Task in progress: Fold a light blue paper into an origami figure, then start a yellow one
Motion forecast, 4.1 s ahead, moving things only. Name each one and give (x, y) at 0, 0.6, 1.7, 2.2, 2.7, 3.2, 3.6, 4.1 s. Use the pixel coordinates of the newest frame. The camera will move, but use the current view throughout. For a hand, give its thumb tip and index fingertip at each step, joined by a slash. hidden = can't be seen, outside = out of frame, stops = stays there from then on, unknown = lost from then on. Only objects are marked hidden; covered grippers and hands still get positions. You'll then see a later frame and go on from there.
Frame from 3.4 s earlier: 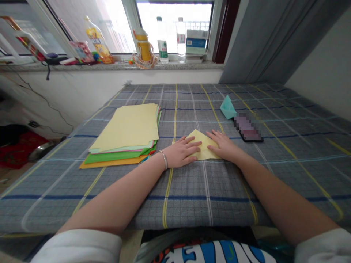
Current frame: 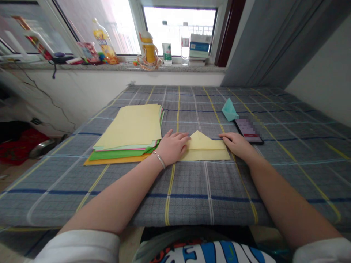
folded yellow origami paper: (202, 148) (206, 140) (202, 135) (209, 138) (205, 132) (203, 147) stops
left hand: (186, 146)/(190, 140) (194, 148)/(196, 145) (200, 154)/(200, 148) (189, 145)/(195, 146) (183, 136)/(182, 128) (183, 140)/(185, 138) (182, 143)/(185, 142) (190, 152)/(199, 150)
right hand: (223, 139)/(217, 137) (217, 135)/(219, 138) (205, 147)/(205, 148) (217, 139)/(229, 121) (221, 133)/(220, 134) (218, 140)/(217, 138) (217, 143)/(215, 142) (209, 151)/(202, 147)

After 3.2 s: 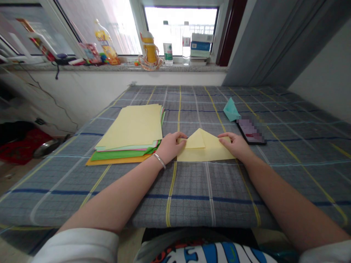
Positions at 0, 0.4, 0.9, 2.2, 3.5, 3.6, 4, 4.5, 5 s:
left hand: (184, 141)/(186, 138) (183, 144)/(186, 143) (192, 153)/(200, 151) (196, 153)/(190, 154) (186, 146)/(184, 144) (185, 146)/(185, 143) (200, 153)/(205, 149) (204, 157)/(208, 145) (204, 159)/(211, 148)
right hand: (220, 140)/(218, 139) (218, 143)/(216, 143) (210, 152)/(204, 147) (209, 149)/(211, 152) (205, 144)/(207, 144) (205, 144)/(207, 144) (205, 144)/(207, 145) (219, 146)/(216, 139) (224, 149)/(222, 145)

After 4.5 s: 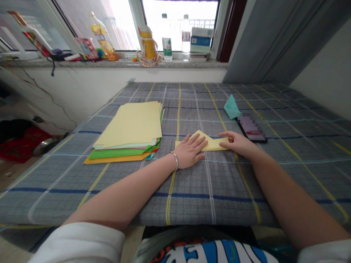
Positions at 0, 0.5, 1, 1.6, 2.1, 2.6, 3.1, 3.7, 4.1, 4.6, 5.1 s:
right hand: (219, 144)/(217, 137) (224, 147)/(222, 143) (225, 149)/(225, 143) (225, 150)/(227, 143) (226, 142)/(224, 140) (213, 147)/(213, 147) (212, 148)/(213, 147) (212, 148)/(213, 147) (212, 148)/(213, 147) (212, 148)/(213, 147) (209, 147)/(210, 143)

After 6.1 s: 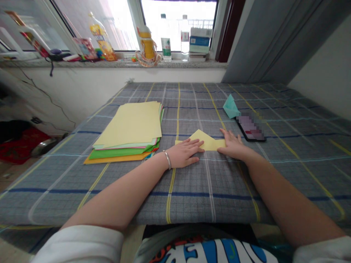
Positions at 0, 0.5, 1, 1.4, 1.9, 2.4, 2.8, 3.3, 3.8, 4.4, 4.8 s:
folded yellow origami paper: (203, 141) (204, 141) (204, 141) (203, 141) (201, 141) (206, 140) (212, 143) (213, 145) (211, 144) (211, 144) (205, 145)
left hand: (198, 160)/(203, 152) (198, 159)/(204, 152) (198, 158)/(202, 151) (194, 148)/(196, 137) (187, 150)/(187, 140) (187, 143)/(186, 143) (190, 149)/(191, 150) (192, 154)/(191, 150) (197, 157)/(196, 145) (197, 157)/(199, 143) (197, 159)/(200, 140)
right hand: (220, 149)/(221, 131) (228, 149)/(225, 130) (231, 145)/(223, 132) (214, 146)/(211, 134) (216, 148)/(213, 140) (225, 139)/(223, 139) (227, 137)/(221, 133) (225, 139)/(232, 117) (221, 138)/(229, 118) (219, 139)/(221, 122) (209, 143)/(208, 139)

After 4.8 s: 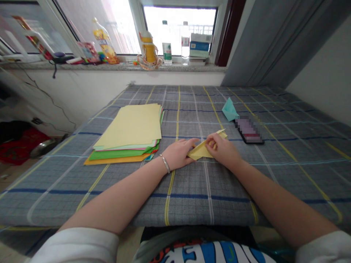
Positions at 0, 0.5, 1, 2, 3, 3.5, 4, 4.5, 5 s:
folded yellow origami paper: (205, 148) (206, 143) (207, 141) (209, 140) (210, 141) stops
left hand: (196, 161)/(199, 142) (191, 161)/(195, 144) (191, 158)/(192, 150) (186, 154)/(192, 156) (184, 158)/(183, 160) (186, 158)/(186, 159) (188, 158)/(187, 160) (190, 159)/(188, 160) (195, 160)/(199, 155)
right hand: (208, 145)/(207, 142) (199, 164)/(196, 148) (196, 154)/(198, 155) (198, 153)/(198, 154) (198, 153)/(197, 156) (197, 158)/(195, 158) (202, 159)/(200, 160) (208, 159)/(206, 160) (202, 159)/(200, 156)

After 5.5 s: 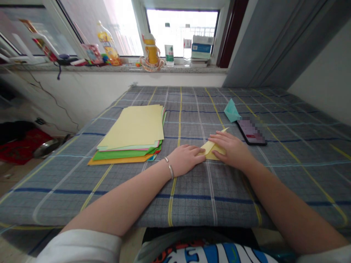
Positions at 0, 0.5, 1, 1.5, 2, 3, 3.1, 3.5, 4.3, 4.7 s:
folded yellow origami paper: (212, 148) (212, 145) (212, 143) (205, 134) (201, 138) (194, 137) (192, 137) stops
left hand: (201, 162)/(204, 159) (200, 159)/(207, 153) (203, 158)/(201, 155) (191, 145)/(196, 132) (192, 145)/(195, 144) (201, 156)/(205, 154) (201, 157)/(204, 156) (198, 157)/(201, 158) stops
right hand: (216, 150)/(209, 140) (216, 148)/(211, 146) (212, 152)/(214, 154) (210, 153)/(212, 156) (207, 151)/(206, 142) (206, 147)/(205, 149) (206, 148)/(205, 150) (208, 154)/(206, 152) (206, 163)/(204, 156) (203, 154)/(209, 156)

